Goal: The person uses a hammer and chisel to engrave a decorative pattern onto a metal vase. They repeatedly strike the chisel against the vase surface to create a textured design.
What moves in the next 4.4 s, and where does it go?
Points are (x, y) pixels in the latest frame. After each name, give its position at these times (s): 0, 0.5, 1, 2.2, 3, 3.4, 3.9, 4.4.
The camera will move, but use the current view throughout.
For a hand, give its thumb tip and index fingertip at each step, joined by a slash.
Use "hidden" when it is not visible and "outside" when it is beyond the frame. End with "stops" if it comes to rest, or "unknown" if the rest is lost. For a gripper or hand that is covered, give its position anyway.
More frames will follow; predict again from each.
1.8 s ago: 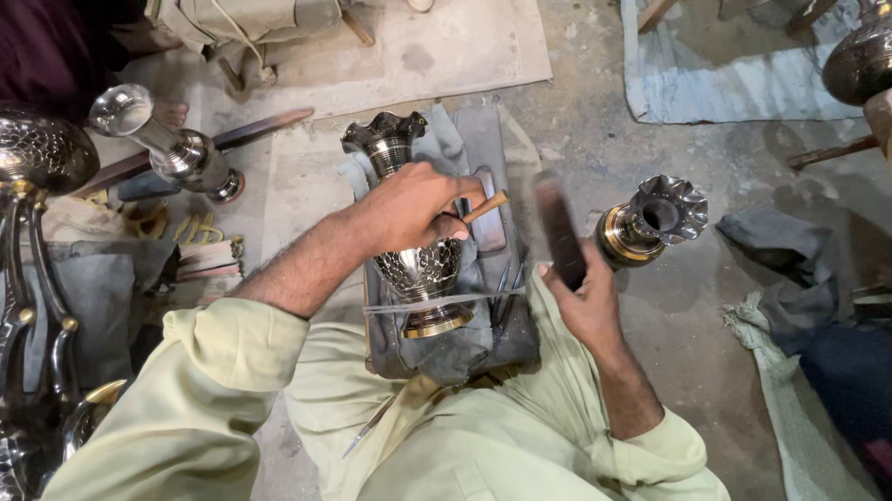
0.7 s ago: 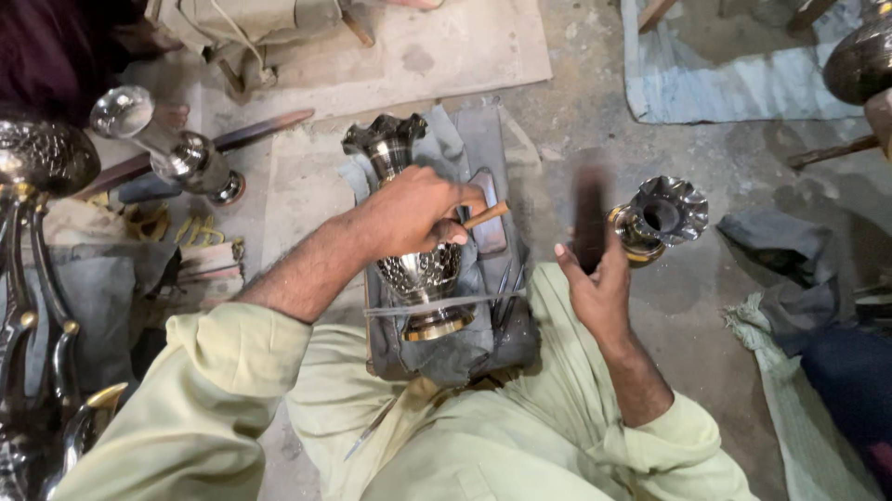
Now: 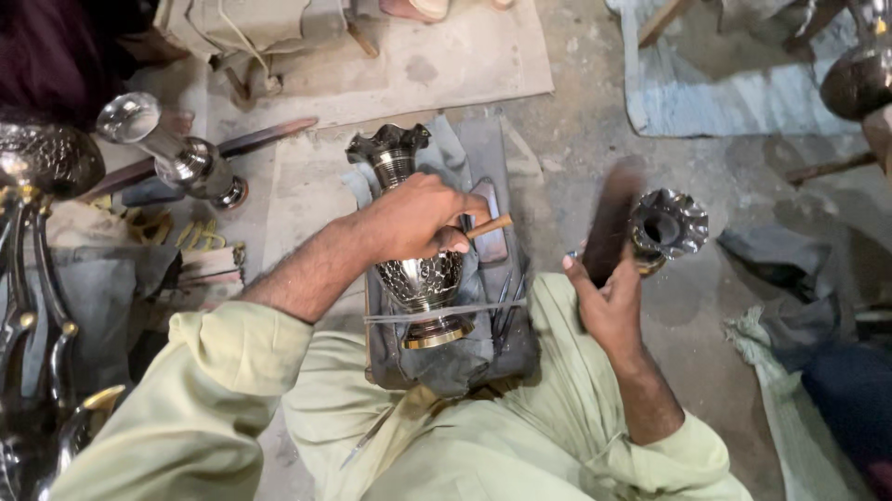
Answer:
small chisel with orange-brown handle: (488, 227) (488, 211) (490, 219) (480, 201) (487, 197) (487, 197) (485, 198) (468, 194)
long dark wooden mallet bar: (610, 230) (586, 226) (560, 246) (586, 202) (570, 218) (569, 221) (574, 207) (551, 227)
left hand: (466, 244)/(482, 217) (472, 240)/(483, 211) (464, 236)/(478, 213) (465, 227)/(472, 199) (467, 230)/(480, 203) (465, 232)/(479, 205) (469, 224)/(480, 198) (457, 223)/(464, 189)
right hand: (563, 260)/(589, 230) (556, 256)/(573, 235) (555, 272)/(568, 245) (554, 236)/(569, 215) (555, 242)/(570, 225) (561, 243)/(580, 217) (563, 238)/(577, 214) (547, 260)/(561, 245)

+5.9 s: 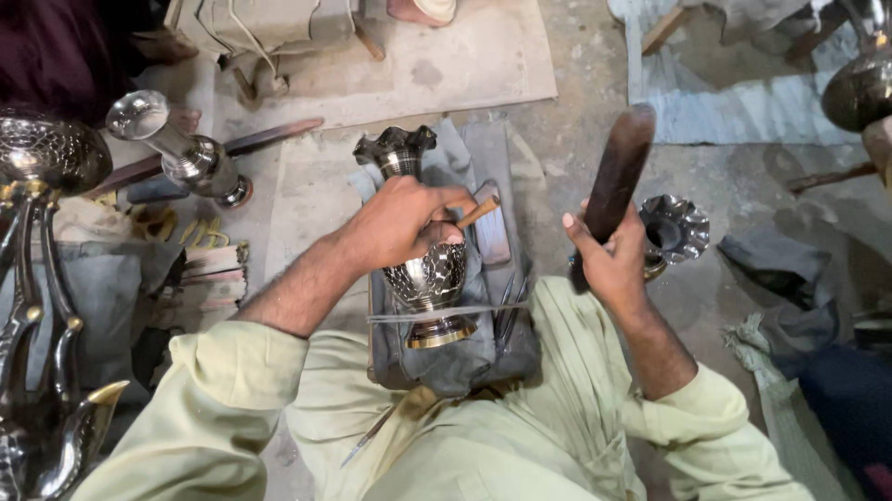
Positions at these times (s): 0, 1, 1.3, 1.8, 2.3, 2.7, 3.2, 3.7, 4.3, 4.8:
small chisel with orange-brown handle: (475, 214) (434, 186) (433, 207) (450, 209) (454, 209) (455, 213) (457, 211) (447, 214) (438, 218) (440, 220)
long dark wooden mallet bar: (613, 188) (558, 231) (536, 241) (556, 182) (559, 181) (561, 184) (567, 168) (599, 141) (541, 172) (557, 177)
left hand: (462, 235)/(472, 204) (439, 220)/(434, 189) (441, 237)/(433, 201) (455, 236)/(441, 200) (454, 237)/(441, 204) (454, 239)/(445, 207) (455, 242)/(449, 208) (452, 237)/(440, 199) (440, 243)/(432, 207) (443, 243)/(428, 215)
right hand: (566, 223)/(589, 205) (554, 268)/(561, 244) (530, 278)/(536, 261) (538, 211)/(554, 195) (563, 192)/(560, 167) (557, 192)/(564, 175) (563, 194)/(572, 171) (575, 185)/(589, 154) (541, 199)/(552, 181) (563, 184)/(553, 161)

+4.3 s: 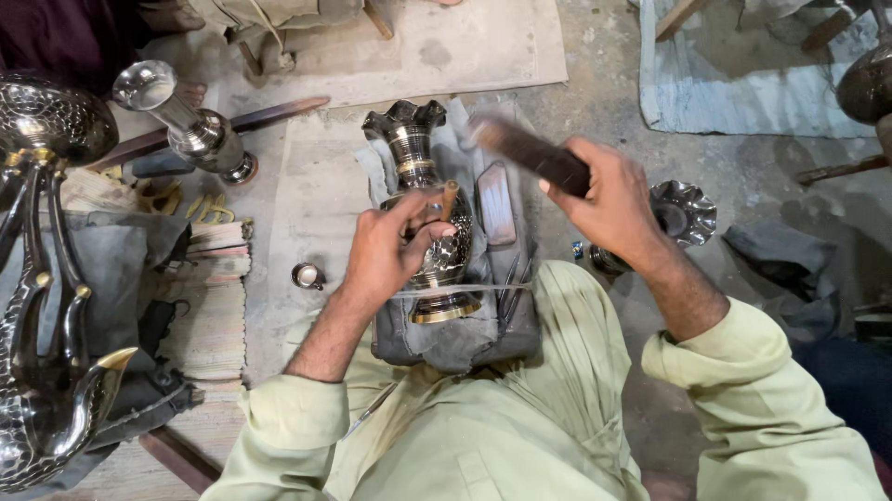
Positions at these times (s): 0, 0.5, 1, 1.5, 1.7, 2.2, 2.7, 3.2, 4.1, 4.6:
small chisel with orange-brown handle: (447, 202) (449, 205) (452, 201) (449, 203) (451, 202) (418, 230) (414, 235) (418, 233) (426, 229) (414, 227)
long dark wooden mallet bar: (549, 163) (564, 168) (553, 152) (572, 138) (564, 139) (537, 166) (526, 157) (506, 144) (533, 147) (534, 138)
left hand: (448, 227)/(442, 191) (450, 227)/(437, 199) (450, 227)/(446, 191) (450, 223)/(444, 186) (452, 222)/(444, 190) (438, 236)/(419, 210) (437, 241)/(417, 222) (435, 242)/(417, 221) (436, 241)/(420, 213) (429, 236)/(412, 210)
right hand: (548, 189)/(559, 172) (570, 176)/(561, 152) (559, 176)/(569, 154) (575, 165)/(590, 138) (577, 162)/(581, 133) (545, 195)/(550, 168) (541, 164)/(522, 143) (532, 159)/(514, 132) (543, 147)/(530, 130) (539, 148)/(523, 130)

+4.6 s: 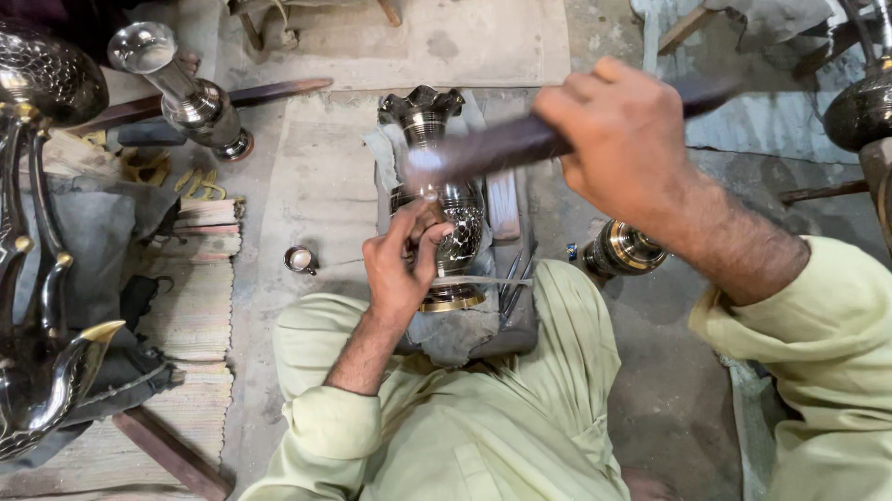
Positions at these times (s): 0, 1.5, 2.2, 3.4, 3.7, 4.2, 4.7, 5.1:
small chisel with orange-brown handle: (428, 217) (521, 247) (520, 251) (515, 256) (516, 249) (518, 240) (512, 259) (498, 241)
long dark wooden mallet bar: (560, 132) (558, 295) (570, 296) (612, 298) (569, 292) (579, 286) (597, 310) (557, 289)
left hand: (442, 227)/(427, 200) (495, 261)/(524, 239) (494, 261)/(516, 242) (494, 265)/(516, 242) (489, 262)/(513, 244) (490, 260)/(512, 240) (480, 262)/(508, 249) (498, 268)/(504, 238)
right hand: (564, 143)/(551, 124) (538, 327)/(547, 307) (563, 313)/(587, 287) (570, 307)/(595, 281) (565, 311)/(588, 288) (571, 311)/(593, 288) (573, 317)/(598, 299) (530, 322)/(544, 308)

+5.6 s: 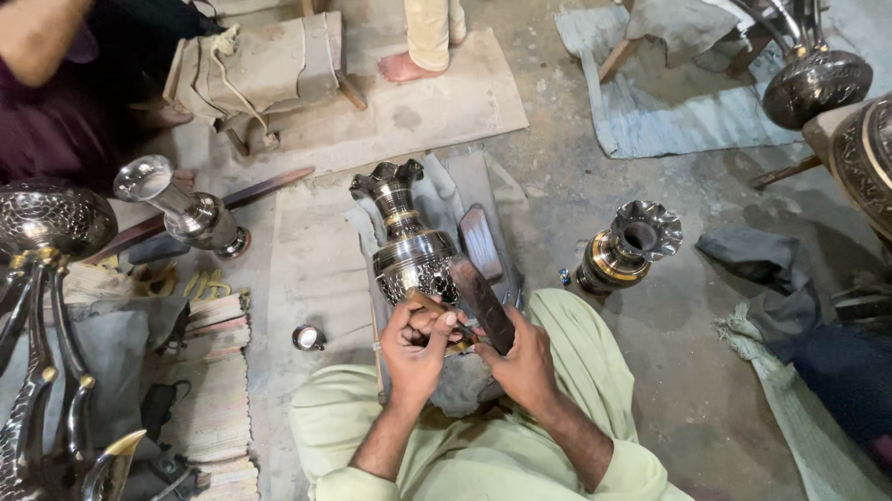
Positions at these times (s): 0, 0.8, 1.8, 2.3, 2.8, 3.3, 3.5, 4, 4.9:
small chisel with orange-brown handle: (429, 303) (359, 284) (378, 263) (392, 285) (388, 276) stops
long dark wooden mallet bar: (485, 309) (536, 312) (528, 287) (481, 208) (498, 160) (488, 157) (489, 157) (473, 163) (448, 182)
left hand: (449, 316)/(437, 301) (384, 299)/(367, 274) (405, 266)/(381, 257) (408, 273)/(382, 274) (410, 273)/(392, 286) (406, 273)/(385, 272) (408, 273)/(387, 273) stops
right hand: (474, 345)/(491, 310) (510, 327)/(514, 308) (519, 317)/(512, 295) (493, 230)/(453, 199) (455, 197)/(432, 185) (459, 183)/(431, 171) (461, 185)/(432, 172) (454, 187)/(427, 174) (466, 183)/(430, 168)

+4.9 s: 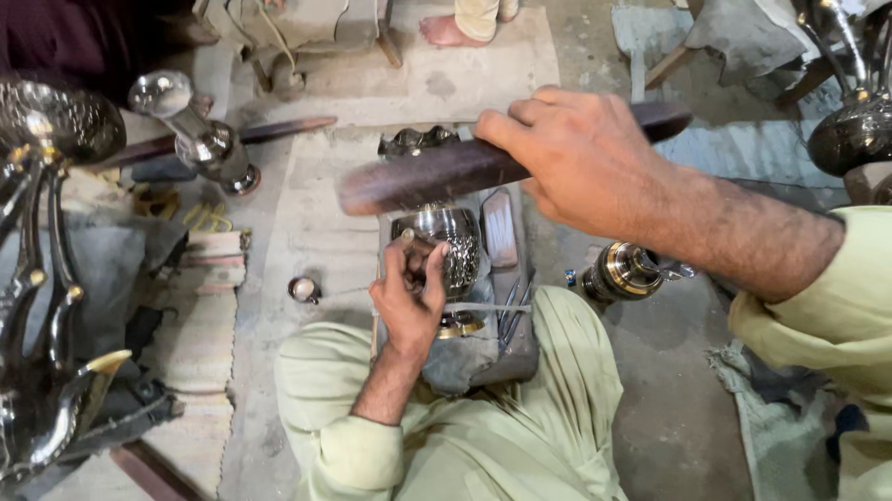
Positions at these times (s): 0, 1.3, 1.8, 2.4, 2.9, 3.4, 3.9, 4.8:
small chisel with orange-brown handle: (414, 244) (437, 232) (437, 235) (440, 233) (435, 238) (423, 216) (467, 225) (468, 230)
long dark wooden mallet bar: (509, 159) (584, 163) (543, 156) (563, 161) (557, 150) (594, 185) (572, 188) (575, 186)
left hand: (440, 246)/(421, 243) (458, 240)/(438, 231) (458, 238)/(439, 219) (462, 243)/(443, 225) (458, 247)/(438, 228) (449, 234)/(433, 211) (466, 250)/(459, 215) (468, 251)/(465, 216)
right hand: (527, 164)/(493, 140) (571, 185)/(551, 154) (568, 179)/(556, 140) (565, 181)/(562, 148) (574, 171)/(570, 141) (592, 201)/(577, 171) (592, 207)/(585, 181) (585, 206)/(589, 179)

